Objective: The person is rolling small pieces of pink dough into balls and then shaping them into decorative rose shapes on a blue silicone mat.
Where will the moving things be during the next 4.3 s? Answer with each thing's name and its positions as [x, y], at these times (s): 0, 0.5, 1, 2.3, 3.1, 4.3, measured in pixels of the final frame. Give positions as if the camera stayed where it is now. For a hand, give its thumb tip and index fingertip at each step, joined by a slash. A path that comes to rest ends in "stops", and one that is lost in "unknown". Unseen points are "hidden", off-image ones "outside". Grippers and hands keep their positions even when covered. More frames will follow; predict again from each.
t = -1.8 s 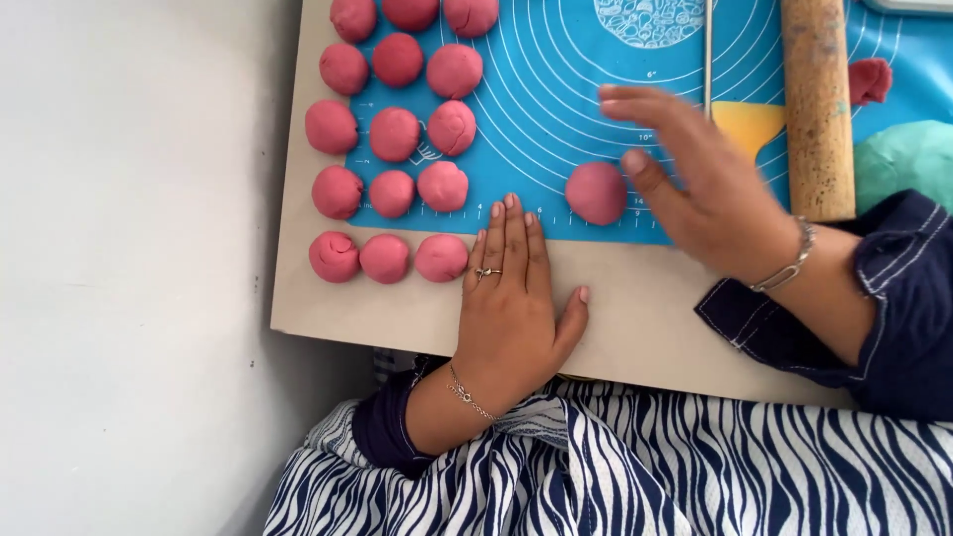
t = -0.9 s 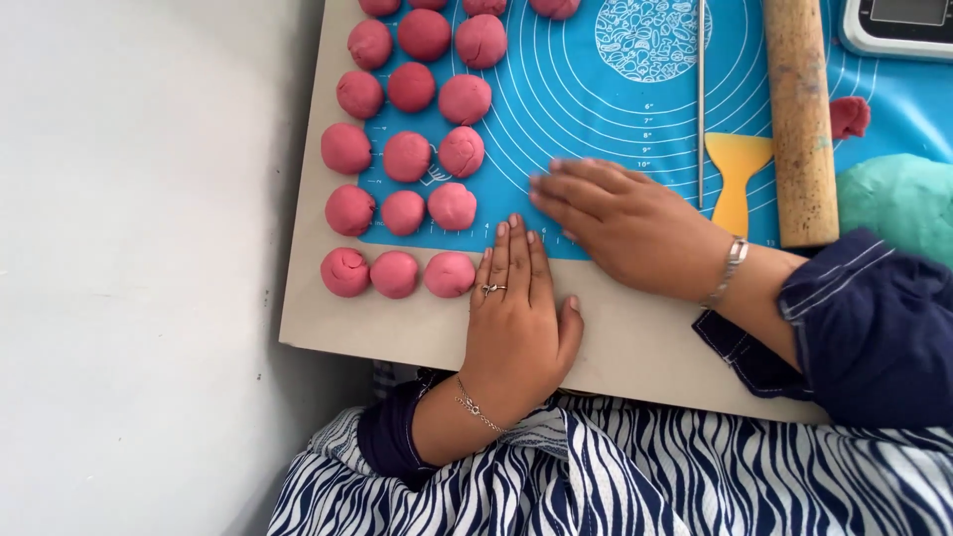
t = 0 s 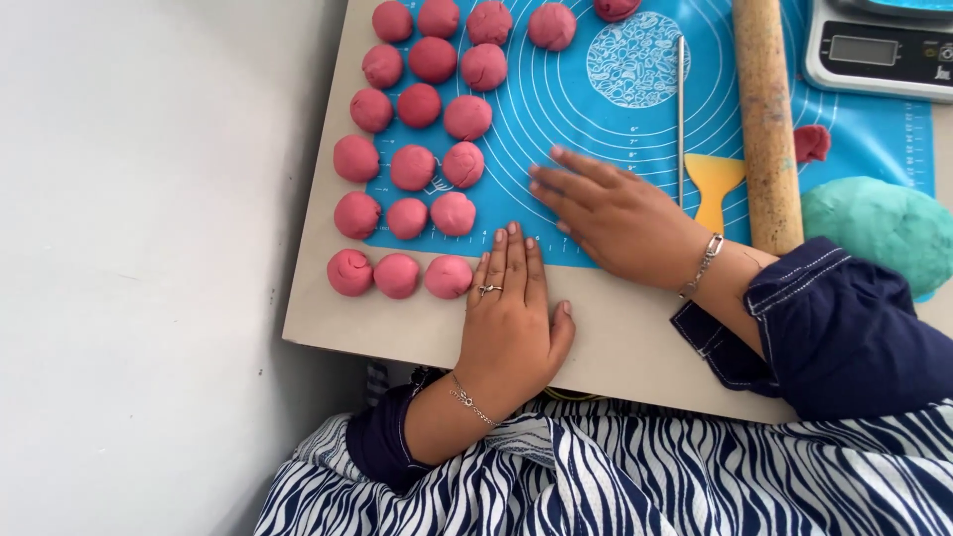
smooth light pink dough ball: hidden hidden hidden [559, 90] [533, 70] [533, 70]
creased deep pink dough lump: [616, 6] [616, 6] [616, 6] [616, 6] outside [628, 220]
left hand: [563, 306]/[533, 242] [566, 304]/[536, 242] [569, 300]/[538, 237] [575, 303]/[550, 238] [574, 300]/[550, 237] [619, 209]/[634, 190]
right hand: [558, 223]/[538, 192] [564, 229]/[538, 204] [569, 227]/[539, 194] [548, 123]/[546, 63] [606, 32]/outside [615, 261]/[618, 173]

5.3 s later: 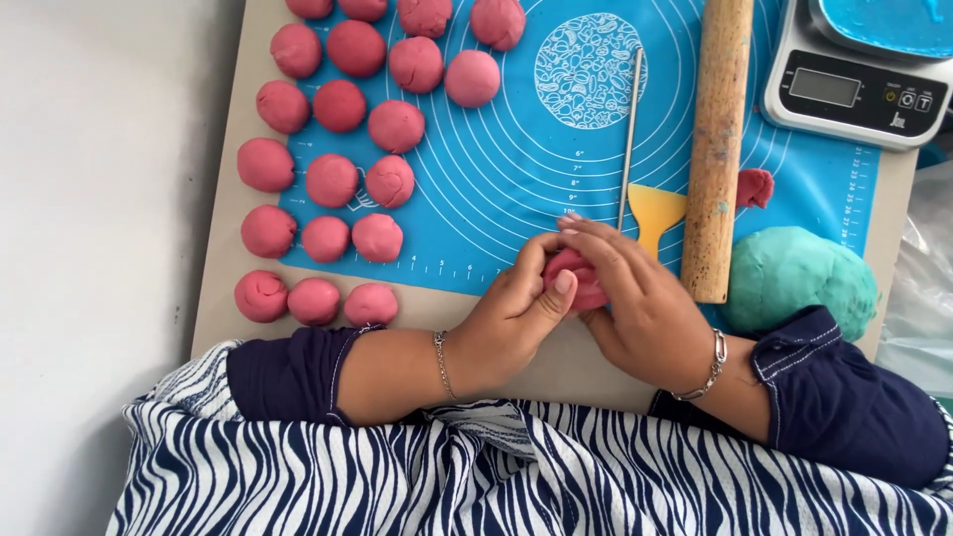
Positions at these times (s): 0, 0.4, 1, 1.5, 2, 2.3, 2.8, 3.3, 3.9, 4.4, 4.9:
creased deep pink dough lump: [576, 280] [586, 283] [576, 286] [604, 324] [617, 327] [574, 309] [572, 285] [581, 323] [636, 300] [632, 310] [623, 293]
left hand: [570, 278]/[580, 241] [597, 316]/[586, 233] [581, 289]/[592, 226] [597, 300]/[602, 342] [603, 313]/[624, 330] [603, 356]/[611, 281] [588, 297]/[602, 243] [567, 317]/[584, 317] [582, 297]/[610, 252] [581, 289]/[601, 262] [560, 264]/[596, 240]
right hand: [579, 287]/[564, 238] [595, 287]/[582, 257] [560, 295]/[581, 241] [571, 327]/[560, 276] [576, 306]/[554, 284] [627, 392]/[555, 246] [612, 324]/[572, 234] [534, 354]/[549, 250] [609, 266]/[596, 259] [607, 278]/[578, 283] [597, 279]/[579, 248]

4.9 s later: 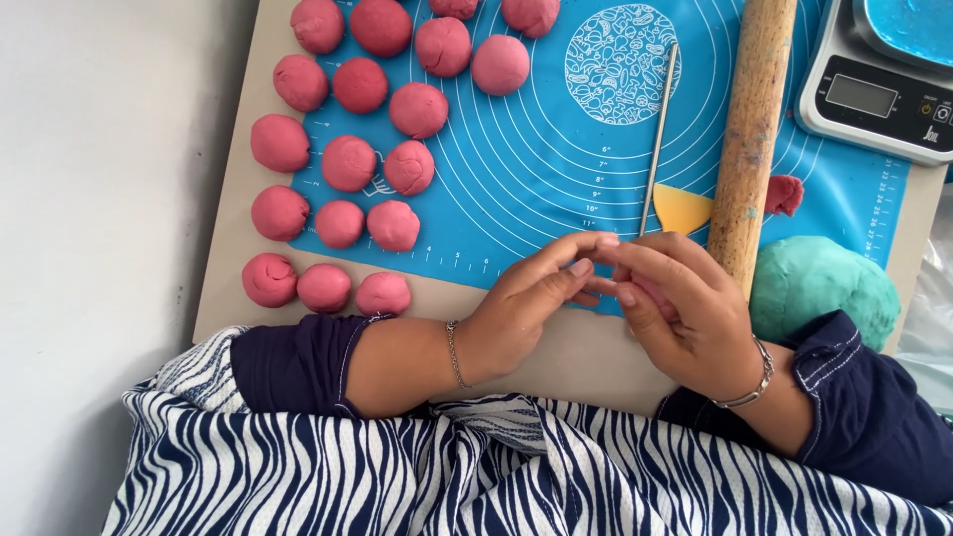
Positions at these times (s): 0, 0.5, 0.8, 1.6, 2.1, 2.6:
creased deep pink dough lump: [651, 295] [593, 281] [571, 347] [600, 301] [608, 298] [619, 267]
left hand: [582, 262]/[618, 239] [555, 236]/[631, 249] [606, 291]/[593, 345] [600, 293]/[617, 281] [599, 270]/[598, 285] [590, 251]/[615, 253]
right hand: [622, 280]/[604, 246] [559, 415]/[554, 290] [578, 425]/[579, 334] [558, 317]/[589, 234] [581, 316]/[611, 272] [605, 325]/[606, 258]

